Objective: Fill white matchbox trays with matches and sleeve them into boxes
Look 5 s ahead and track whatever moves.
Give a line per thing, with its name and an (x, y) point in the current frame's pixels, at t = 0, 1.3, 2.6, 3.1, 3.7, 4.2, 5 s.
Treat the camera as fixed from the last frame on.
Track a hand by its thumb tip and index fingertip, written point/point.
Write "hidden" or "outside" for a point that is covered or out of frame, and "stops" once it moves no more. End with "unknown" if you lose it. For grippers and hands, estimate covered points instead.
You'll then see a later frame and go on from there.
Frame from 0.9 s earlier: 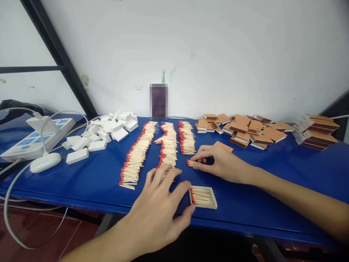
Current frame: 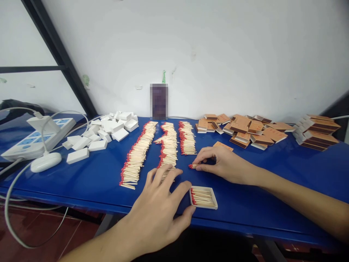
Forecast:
white matchbox tray with matches: (204, 197) (196, 182) (196, 185) stops
small bunch of red-tipped matches: (194, 167) (196, 167) (199, 166) (195, 185) (193, 186) (193, 184) hidden
left hand: (191, 204)/(192, 189) (184, 189)/(186, 176) (184, 191)/(185, 178) (186, 191)/(185, 180) (186, 192)/(185, 179) (185, 190)/(185, 178) (186, 194)/(190, 186)
right hand: (193, 167)/(191, 168) (197, 167)/(193, 172) (199, 170)/(196, 172) (196, 183)/(191, 189) (197, 187)/(194, 192) (194, 185)/(192, 188) (200, 194)/(201, 188)

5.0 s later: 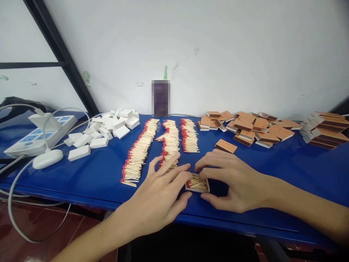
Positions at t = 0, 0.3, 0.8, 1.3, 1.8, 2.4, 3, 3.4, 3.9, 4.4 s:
left hand: (188, 192)/(192, 184) (187, 189)/(194, 181) (188, 190)/(194, 183) (190, 191)/(193, 175) (185, 187)/(187, 173) (187, 190)/(189, 177) unknown
right hand: (203, 192)/(203, 186) (202, 188)/(203, 189) (201, 186)/(197, 185) (202, 175)/(202, 177) (198, 153)/(193, 152) (199, 157)/(197, 159) (196, 155)/(197, 160) (195, 155)/(194, 159) (196, 158)/(198, 161) (196, 158)/(192, 161)

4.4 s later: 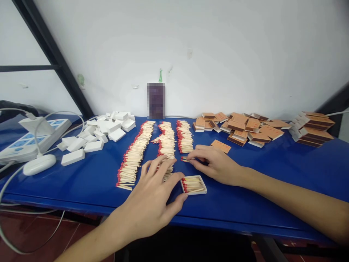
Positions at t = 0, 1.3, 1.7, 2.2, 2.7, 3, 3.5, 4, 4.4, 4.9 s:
right hand: (191, 160)/(187, 162) (191, 161)/(183, 160) (188, 161)/(186, 162) (190, 157)/(185, 154) (191, 156)/(187, 156) (192, 157)/(188, 159) (193, 156)/(189, 159) (192, 156)/(191, 161) (193, 157)/(194, 161) (195, 156)/(198, 161)

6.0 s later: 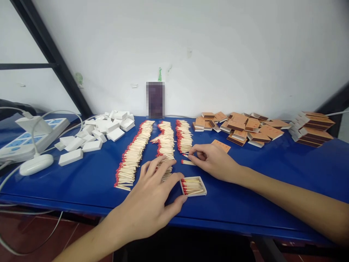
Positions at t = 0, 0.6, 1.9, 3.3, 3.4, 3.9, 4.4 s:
small bunch of red-tipped matches: (188, 162) (187, 162) (191, 169) (196, 168) (196, 167) (193, 180) (191, 184)
right hand: (189, 156)/(191, 161) (188, 160)/(190, 163) (191, 167)/(190, 170) (197, 168)/(192, 171) (197, 167)/(192, 169) (196, 183)/(188, 187) (196, 188)/(190, 191)

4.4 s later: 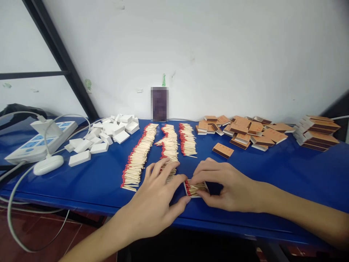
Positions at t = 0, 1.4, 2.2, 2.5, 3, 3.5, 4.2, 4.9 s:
white matchbox tray with matches: (196, 188) (198, 189) (198, 190) (197, 186) (193, 185) (192, 189) (188, 193) (188, 192)
orange matchbox sleeve: (223, 150) (223, 150) (225, 185) (220, 189) (210, 181) (206, 184) (200, 191) (201, 190)
left hand: (187, 196)/(188, 182) (185, 195)/(198, 188) (185, 198)/(199, 186) (185, 197)/(198, 187) (186, 195)/(194, 190) (187, 198)/(196, 189) (191, 202)/(187, 199) (190, 203)/(185, 197)
right hand: (200, 190)/(195, 193) (199, 177)/(197, 174) (232, 195)/(211, 178) (230, 201)/(210, 182) (214, 190)/(208, 180) (208, 195)/(202, 182) (201, 208)/(197, 191) (201, 203)/(196, 192)

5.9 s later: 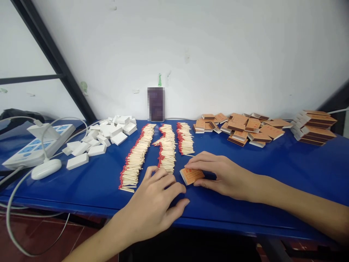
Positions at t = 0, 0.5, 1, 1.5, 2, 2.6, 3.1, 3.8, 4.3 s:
orange matchbox sleeve: (192, 175) (202, 165) (268, 146) (328, 129) (317, 126) (319, 127) stops
empty white matchbox tray: hidden hidden hidden hidden (122, 132) (201, 228) (213, 213) (207, 191) (209, 192)
left hand: (185, 199)/(184, 198) (157, 201)/(165, 204) (117, 143)/(118, 138) (121, 135)/(124, 130) (125, 137)/(124, 123) (204, 235)/(207, 212) (229, 239)/(208, 191) (208, 203)/(202, 169) (204, 201)/(204, 170)
right hand: (195, 183)/(184, 171) (206, 172)/(195, 163) unknown

